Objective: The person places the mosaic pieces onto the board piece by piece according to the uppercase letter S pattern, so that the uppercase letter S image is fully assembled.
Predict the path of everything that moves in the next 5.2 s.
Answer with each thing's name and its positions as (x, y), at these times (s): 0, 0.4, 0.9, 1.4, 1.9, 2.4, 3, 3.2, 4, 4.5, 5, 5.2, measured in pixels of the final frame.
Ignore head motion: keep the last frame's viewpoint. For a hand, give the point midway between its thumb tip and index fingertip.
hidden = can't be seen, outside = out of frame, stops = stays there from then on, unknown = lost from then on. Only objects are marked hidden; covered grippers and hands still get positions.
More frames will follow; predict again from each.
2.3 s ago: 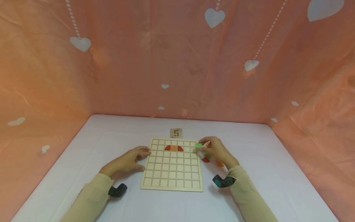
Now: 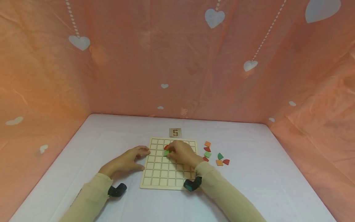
right hand: (163, 153) (163, 153) (163, 152) (163, 152) (164, 154) (164, 155) (165, 155) (166, 155) (172, 154) (180, 154) (194, 145) (200, 143)

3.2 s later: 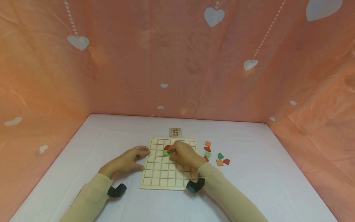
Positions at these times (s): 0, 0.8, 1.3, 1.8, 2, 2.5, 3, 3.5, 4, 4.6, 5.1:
right hand: (166, 155) (172, 154) (180, 154) (195, 145) (200, 143) (208, 143) (210, 146) (209, 147) stops

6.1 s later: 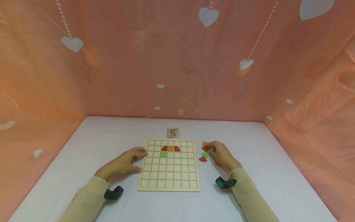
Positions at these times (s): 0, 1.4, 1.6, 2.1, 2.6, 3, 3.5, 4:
red quarter-circle mosaic piece: (205, 149) (201, 148) (198, 149) (191, 151) (183, 155) (175, 156) (167, 160) (163, 161)
right hand: (205, 149) (199, 149) (197, 150) (189, 152) (181, 155) (173, 157) (165, 160) (161, 162)

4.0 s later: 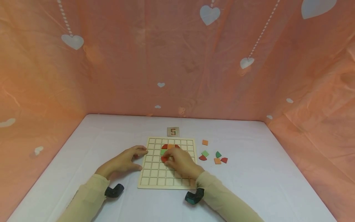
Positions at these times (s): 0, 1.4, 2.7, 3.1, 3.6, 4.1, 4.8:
right hand: (161, 160) (161, 159) (167, 158) (173, 156) (181, 152) (195, 143) (203, 141)

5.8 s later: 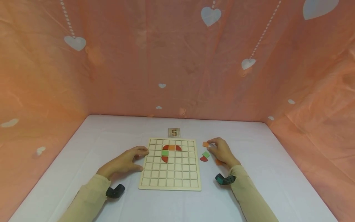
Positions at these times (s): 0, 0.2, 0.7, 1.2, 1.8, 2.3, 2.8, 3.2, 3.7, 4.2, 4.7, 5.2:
orange square mosaic piece: (206, 144) (206, 145) (206, 145) (206, 144) (203, 144) (198, 142) (191, 144) (184, 151) (178, 154) (174, 159) stops
right hand: (206, 145) (206, 146) (206, 146) (206, 145) (203, 145) (199, 142) (191, 145) (182, 151) (178, 155) (173, 159) (172, 159) (169, 160)

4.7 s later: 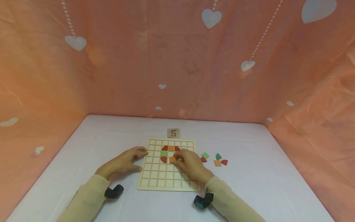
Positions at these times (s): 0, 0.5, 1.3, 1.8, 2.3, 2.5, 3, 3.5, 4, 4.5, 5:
right hand: (172, 159) (168, 161) (168, 161) (169, 161) (168, 161) (169, 160) (174, 159) (186, 153) (201, 146) (211, 147) (216, 153)

